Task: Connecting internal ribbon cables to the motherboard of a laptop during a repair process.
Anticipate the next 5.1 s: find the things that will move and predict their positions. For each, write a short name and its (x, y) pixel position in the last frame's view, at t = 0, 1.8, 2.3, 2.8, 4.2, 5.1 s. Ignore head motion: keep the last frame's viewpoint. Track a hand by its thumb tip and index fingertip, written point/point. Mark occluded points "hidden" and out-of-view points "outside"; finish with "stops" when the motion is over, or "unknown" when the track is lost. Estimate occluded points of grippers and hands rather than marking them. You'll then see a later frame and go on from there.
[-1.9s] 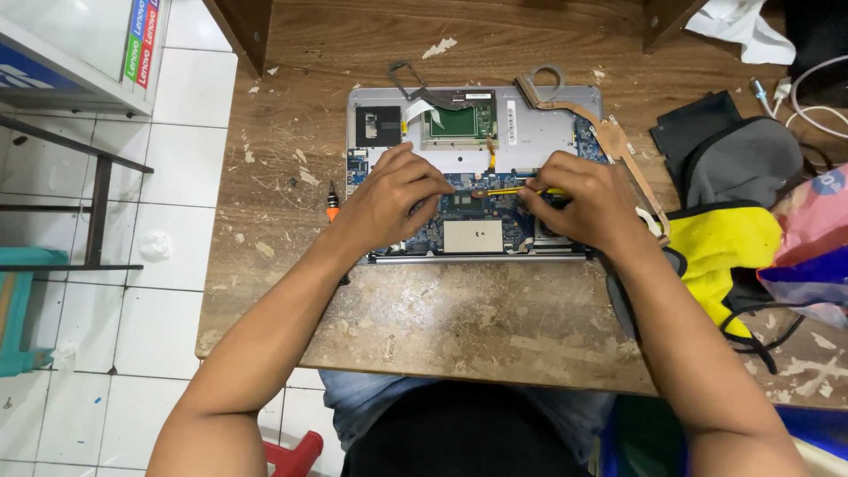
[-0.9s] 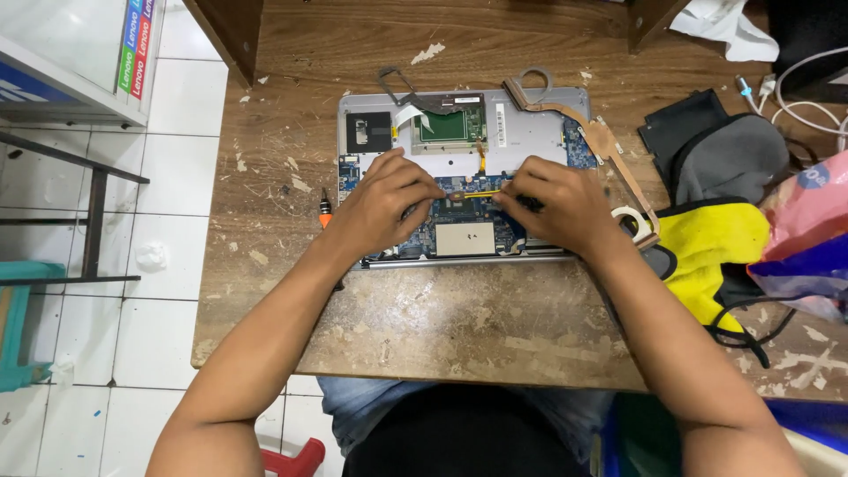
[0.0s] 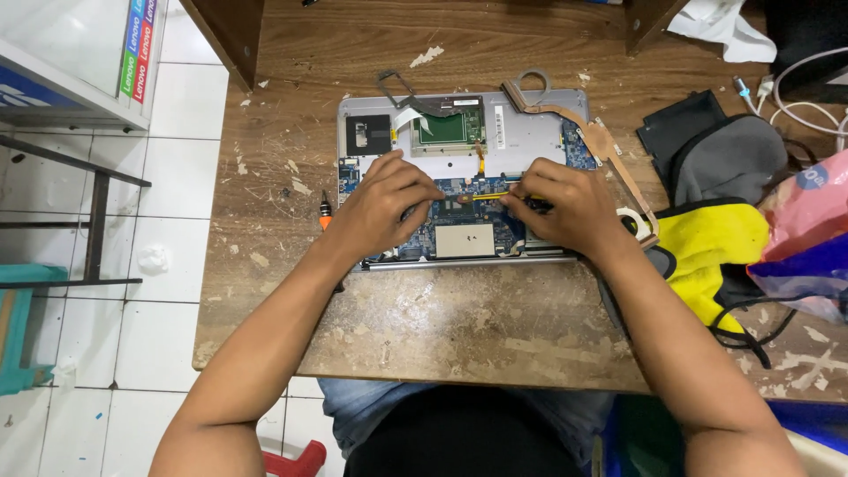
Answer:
thin yellow-handled tool: (498, 196) (489, 191) (486, 197) (482, 199) (483, 195) (479, 205)
right hand: (505, 196)/(520, 202) (492, 191)/(510, 199) (492, 198)/(506, 205) (486, 196)/(502, 207) (489, 195)/(501, 201) (484, 203)/(496, 211)

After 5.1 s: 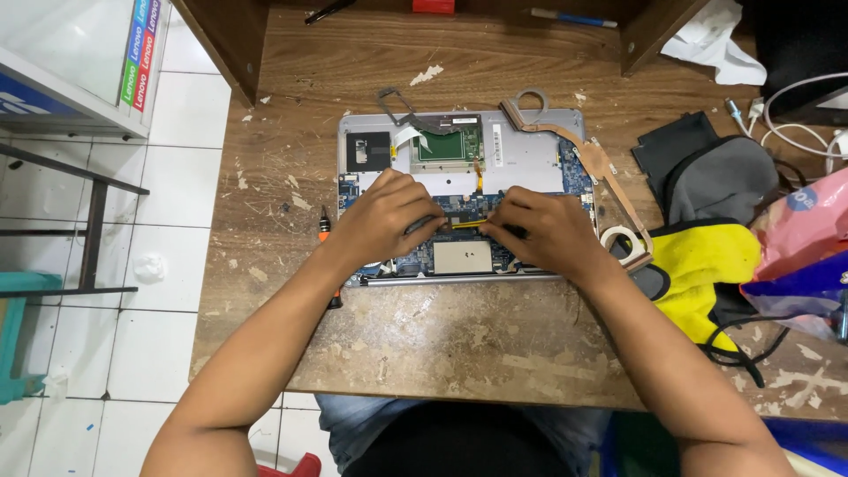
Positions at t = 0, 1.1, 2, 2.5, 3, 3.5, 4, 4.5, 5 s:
thin yellow-handled tool: (480, 223) (493, 221) (501, 219) stops
left hand: (443, 221)/(440, 217) (445, 221)/(443, 217) (419, 226)/(438, 225) (417, 231)/(439, 230) (422, 236)/(440, 228) (423, 238)/(439, 227) (424, 238)/(437, 228) (418, 236)/(437, 227) (409, 239)/(440, 228)
right hand: (484, 220)/(496, 229) (499, 220)/(514, 225) (508, 219)/(523, 222) stops

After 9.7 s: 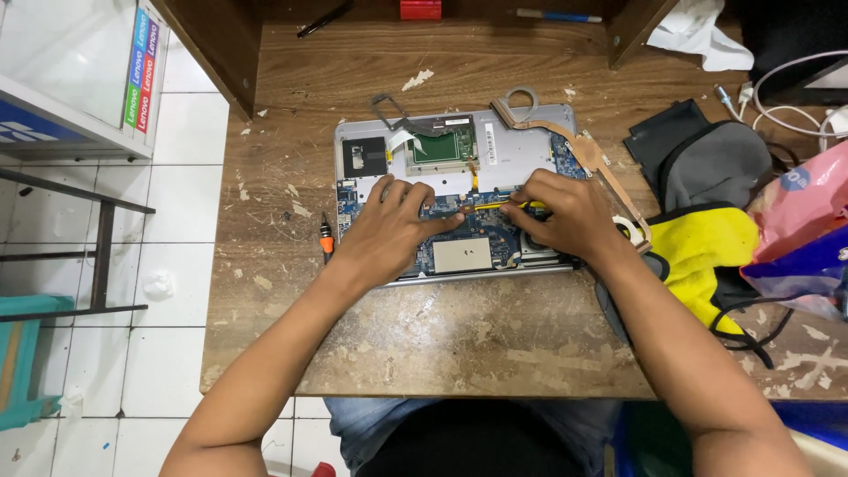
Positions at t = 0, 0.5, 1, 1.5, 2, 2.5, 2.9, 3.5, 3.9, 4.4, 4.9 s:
thin yellow-handled tool: (501, 205) (501, 202) (503, 203) (498, 209) (497, 210) (498, 210) (494, 214) (479, 227) (477, 225) (471, 218) (479, 225)
left hand: (406, 234)/(449, 229) (406, 230)/(452, 227) (414, 229)/(446, 224) (411, 233)/(440, 230) (409, 229)/(436, 233) (405, 230)/(432, 231) (405, 223)/(423, 236) (413, 212)/(429, 207) stops
right hand: (502, 203)/(519, 206) (505, 203)/(519, 204) (505, 202)/(519, 203) (502, 209)/(516, 211) (503, 208)/(516, 209) (504, 207)/(517, 209) (499, 210)/(514, 215) (483, 225)/(498, 229) (480, 222)/(495, 230) (474, 217)/(488, 224) (484, 226)/(498, 232)

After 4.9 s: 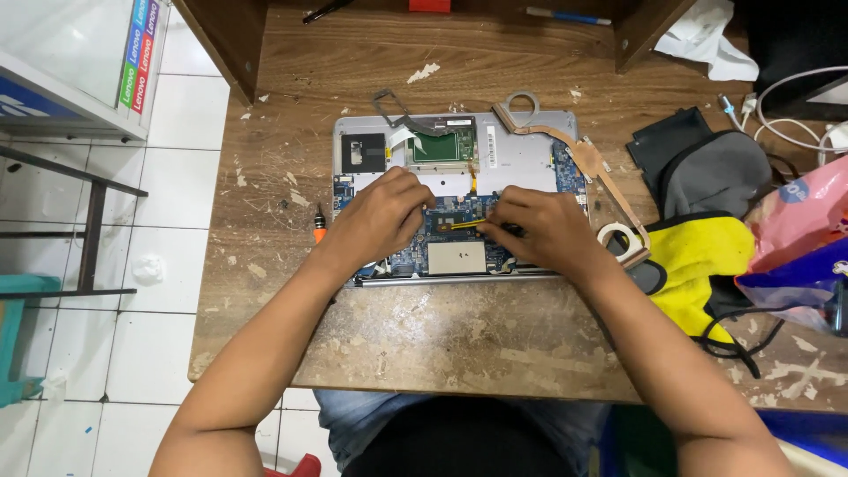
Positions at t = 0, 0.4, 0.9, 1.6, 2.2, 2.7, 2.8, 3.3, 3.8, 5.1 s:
thin yellow-handled tool: (478, 223) (502, 219) (489, 224) (470, 215) (476, 213) (480, 218) (491, 210) (480, 214) (479, 222) (488, 216)
right hand: (483, 223)/(497, 230) (508, 220)/(520, 225) (493, 223)/(509, 229) (475, 211)/(490, 222) (481, 211)/(496, 220) (487, 218)/(502, 224) (494, 208)/(509, 216) (485, 216)/(499, 223) (483, 221)/(498, 228) (494, 215)/(511, 222)

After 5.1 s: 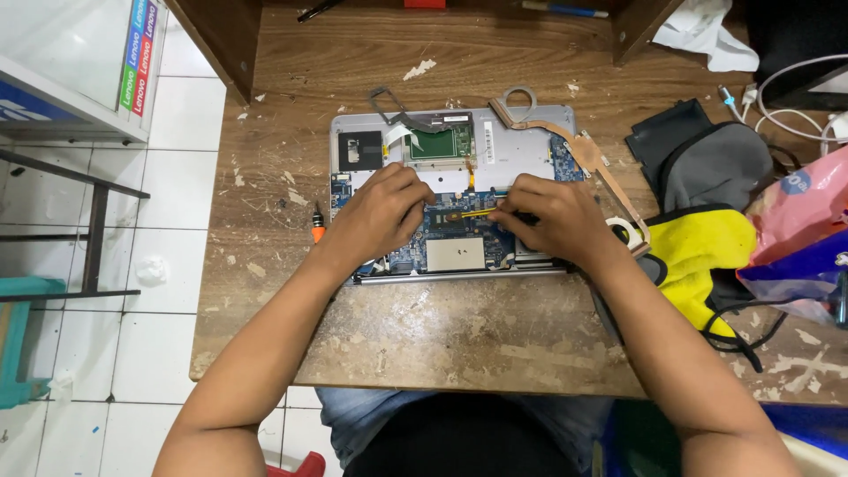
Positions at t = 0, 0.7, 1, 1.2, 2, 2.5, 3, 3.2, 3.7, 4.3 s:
left hand: (420, 202)/(429, 206) (417, 203)/(437, 185) (419, 199)/(436, 179) (415, 191)/(430, 171) (418, 210)/(445, 155) (421, 212)/(451, 159) (419, 207)/(449, 161) (418, 204)/(448, 160) (417, 201)/(448, 158) (404, 195)/(402, 205)

